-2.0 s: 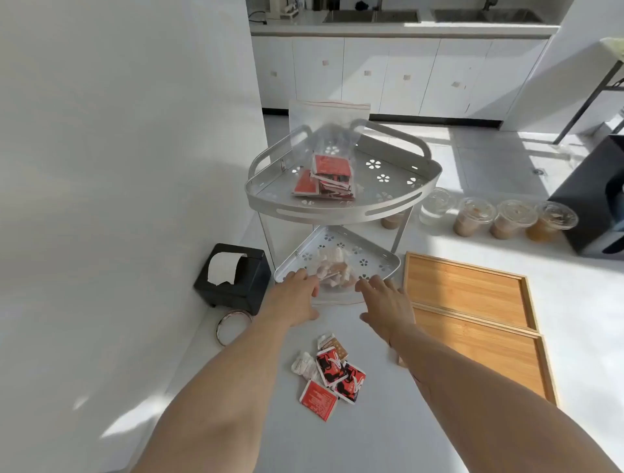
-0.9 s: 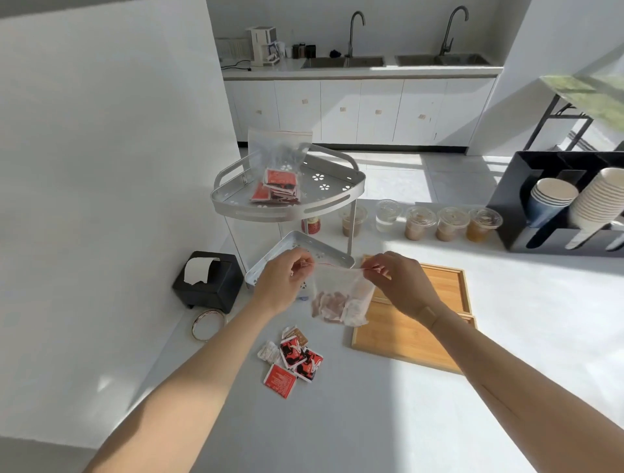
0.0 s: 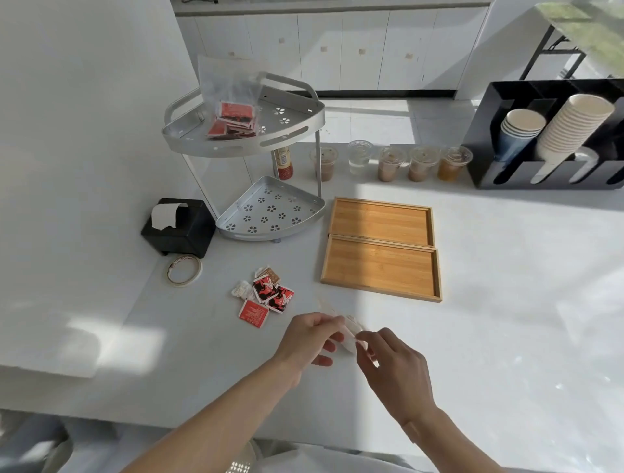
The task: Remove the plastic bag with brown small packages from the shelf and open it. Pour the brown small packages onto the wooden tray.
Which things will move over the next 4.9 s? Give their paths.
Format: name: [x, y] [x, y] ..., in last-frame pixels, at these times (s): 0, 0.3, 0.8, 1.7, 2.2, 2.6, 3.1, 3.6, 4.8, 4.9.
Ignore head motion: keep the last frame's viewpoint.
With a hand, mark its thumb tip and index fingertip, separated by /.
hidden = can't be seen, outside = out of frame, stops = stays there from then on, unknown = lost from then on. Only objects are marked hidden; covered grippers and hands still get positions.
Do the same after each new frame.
clear zip bag for brown packets: [346, 330] [343, 336] [339, 341] [340, 315] [343, 316] [347, 280] [361, 236] [357, 239] [366, 232] [368, 231]
bunch of brown and white packets: [349, 334] [347, 329] [342, 323] [335, 314] [341, 321] [345, 290] [337, 247] [337, 243] [367, 252] [368, 251]
left hand: [342, 317]/[345, 328] [333, 330]/[336, 338] [337, 329]/[333, 335] [316, 302]/[306, 315] [317, 308]/[319, 320] [318, 292]/[320, 280] [311, 238]/[309, 238] [322, 220]/[325, 219] [367, 194]/[366, 197] [375, 191]/[373, 194]
right hand: [361, 349]/[359, 346] [338, 357]/[342, 337] [342, 340]/[340, 344] [373, 293]/[388, 301] [345, 282]/[343, 301] [350, 244]/[355, 261] [395, 228]/[401, 216] [398, 244]/[393, 236] [394, 261]/[391, 250] [394, 260]/[392, 249]

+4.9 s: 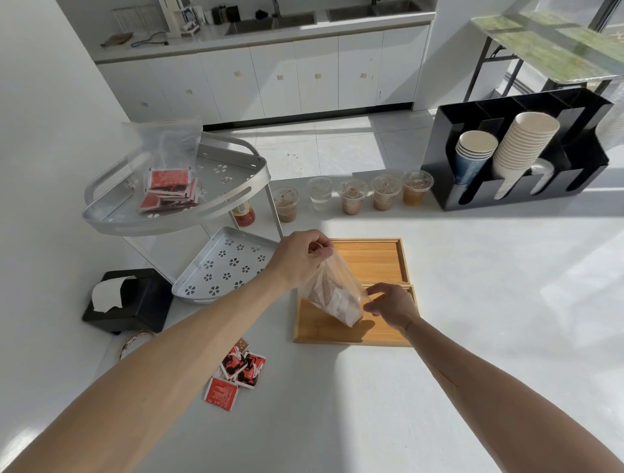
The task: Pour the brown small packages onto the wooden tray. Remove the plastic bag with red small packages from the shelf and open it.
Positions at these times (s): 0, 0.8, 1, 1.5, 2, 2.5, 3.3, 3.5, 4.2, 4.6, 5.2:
clear zip bag for brown packets: [332, 288] [340, 279] [329, 277] [285, 331] [180, 440] outside outside stops
bunch of brown and white packets: [339, 302] [362, 328] [355, 321] stops
left hand: [332, 247]/[332, 250] [343, 237]/[344, 238] [320, 237]/[322, 239] [240, 309]/[241, 307] [139, 437]/[136, 432] outside/[99, 467] [117, 441]/[110, 421] [129, 392]/[125, 374] [107, 266]/[109, 252] [90, 171]/[90, 161] [128, 130]/[126, 100]
right hand: [368, 311]/[364, 297] [370, 305]/[366, 291] [365, 299]/[363, 291] [332, 302]/[334, 307] [240, 415]/[235, 395] [210, 441]/[210, 441] [216, 404]/[229, 396] [234, 356]/[243, 343] [240, 217]/[247, 210] [205, 148]/[215, 141] [189, 127]/[192, 112]

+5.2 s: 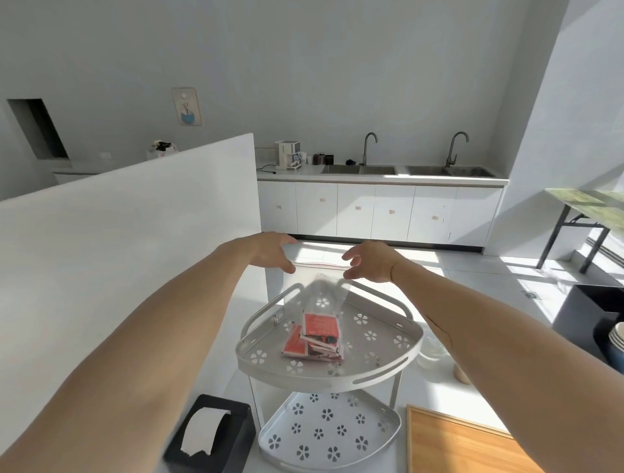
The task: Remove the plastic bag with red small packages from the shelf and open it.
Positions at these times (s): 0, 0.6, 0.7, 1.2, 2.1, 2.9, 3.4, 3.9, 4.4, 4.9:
clear zip bag for red packets: [317, 310] [320, 305] [319, 305] [371, 271] outside outside outside outside outside outside
bunch of red packets: [314, 338] [315, 340] [316, 344] [367, 311] outside hidden hidden hidden hidden hidden
left hand: [294, 271]/[294, 242] [289, 262]/[292, 259] [288, 259]/[291, 258] [327, 220]/[330, 218] outside outside outside outside outside outside
right hand: [344, 275]/[344, 259] [361, 263]/[354, 265] [366, 257]/[359, 259] [435, 217]/[433, 219] outside outside outside outside outside outside

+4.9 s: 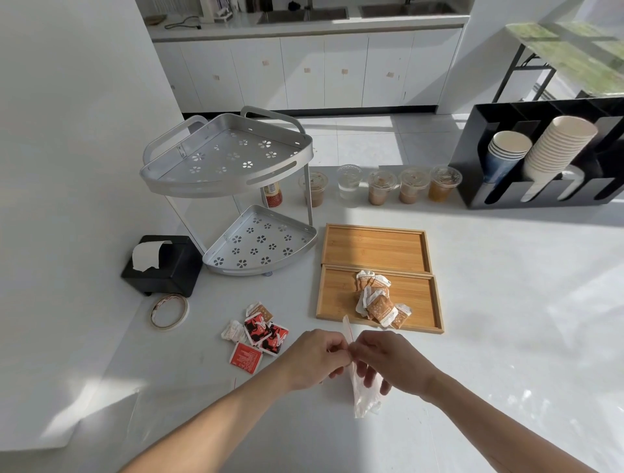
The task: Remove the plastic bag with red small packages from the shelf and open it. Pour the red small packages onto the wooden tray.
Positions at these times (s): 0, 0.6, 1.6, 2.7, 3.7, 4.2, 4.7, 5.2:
clear zip bag for red packets: [363, 378] [363, 369] [366, 407] [383, 243] [389, 193] [393, 180] [394, 172] [384, 198]
bunch of red packets: hidden [362, 374] [350, 384] [343, 274] [339, 230] [368, 249] stops
left hand: [350, 353]/[348, 365] [326, 340]/[317, 349] [366, 354]/[356, 367] [320, 265]/[322, 260] [338, 198]/[343, 194] [359, 184]/[362, 183] [356, 171]/[361, 171] [324, 197]/[325, 197]
right hand: [352, 347]/[355, 364] [400, 345]/[410, 350] [370, 323]/[368, 340] [407, 231]/[411, 233] [385, 239]/[384, 232] [382, 238]/[381, 230] [387, 229]/[385, 220] [403, 208]/[402, 210]

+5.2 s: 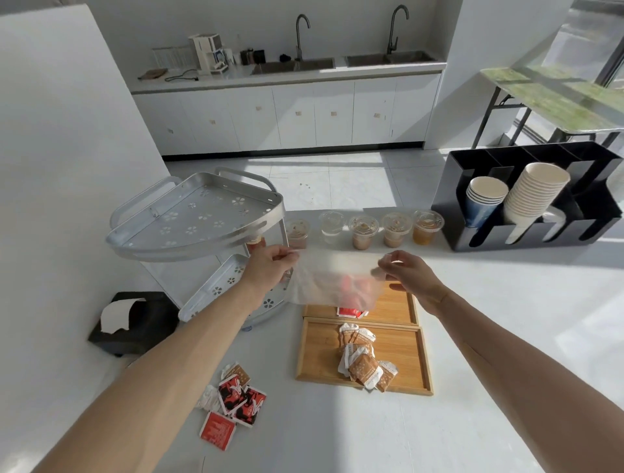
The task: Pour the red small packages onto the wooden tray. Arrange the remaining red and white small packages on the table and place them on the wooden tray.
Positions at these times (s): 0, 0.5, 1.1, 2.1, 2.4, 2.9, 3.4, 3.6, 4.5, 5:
clear zip bag for red packets: [336, 280] [241, 401] outside [61, 456] [62, 456] outside outside outside hidden hidden
red packet with white border: [217, 430] [217, 430] [217, 430] [217, 430] [217, 430] [217, 430] [217, 430] [222, 429] [223, 397] [229, 400]
red and black packet: [250, 406] [250, 406] [250, 406] [250, 406] [250, 406] [250, 406] [251, 406] [248, 404] [280, 408] [288, 412]
red and black packet: [231, 393] [231, 393] [231, 393] [231, 393] [231, 393] [231, 393] [231, 393] [231, 393] [233, 406] [238, 406]
left hand: [297, 255]/[299, 254] [218, 320]/[222, 321] [81, 446]/[80, 427] [88, 440]/[91, 433] [87, 436]/[87, 432] [171, 410]/[174, 400] [209, 428]/[216, 400] [215, 434]/[218, 404] [215, 398]/[231, 388] [213, 392]/[237, 385]
right hand: [379, 263]/[380, 264] [317, 313]/[321, 313] [200, 407]/[202, 388] [178, 406]/[190, 393] [185, 396]/[200, 384] [254, 394]/[263, 383] [248, 415]/[257, 390] [241, 417]/[253, 392] [285, 411]/[284, 395] [295, 415]/[294, 398]

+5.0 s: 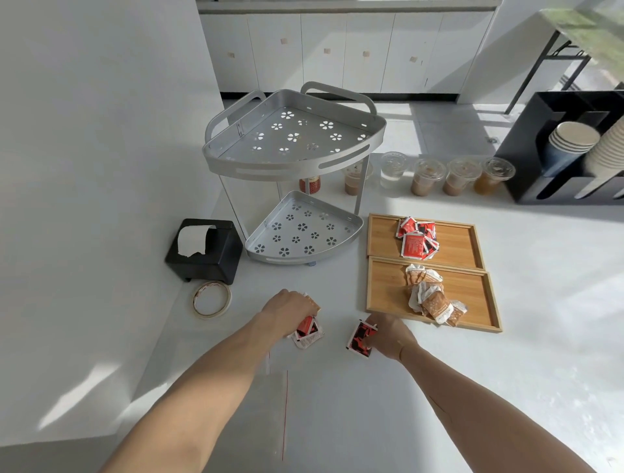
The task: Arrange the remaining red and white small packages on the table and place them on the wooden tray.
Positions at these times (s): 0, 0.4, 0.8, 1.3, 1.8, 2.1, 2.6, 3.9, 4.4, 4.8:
red packet with white border: [305, 325] [299, 327] [326, 317] [390, 270] [386, 241] stops
red and black packet: [362, 338] [367, 340] [411, 329] [475, 281] [456, 243] stops
red and black packet: [310, 332] [302, 334] [334, 324] [395, 276] [392, 247] [391, 244] hidden hidden hidden hidden
left hand: [290, 317]/[309, 313] [292, 319]/[298, 317] [321, 321]/[334, 310] [392, 273]/[399, 266] [388, 242]/[391, 233] [387, 236]/[388, 229] [395, 238]/[392, 223] [311, 324]/[306, 307] [266, 341]/[270, 322] [267, 327]/[281, 309]
right hand: [369, 341]/[364, 328] [376, 342]/[373, 332] [421, 332]/[412, 317] [484, 279]/[477, 271] [459, 240]/[454, 235] [451, 236]/[447, 235] [455, 239]/[452, 230] [399, 287]/[397, 279] [336, 315]/[333, 304] [317, 336]/[303, 320]

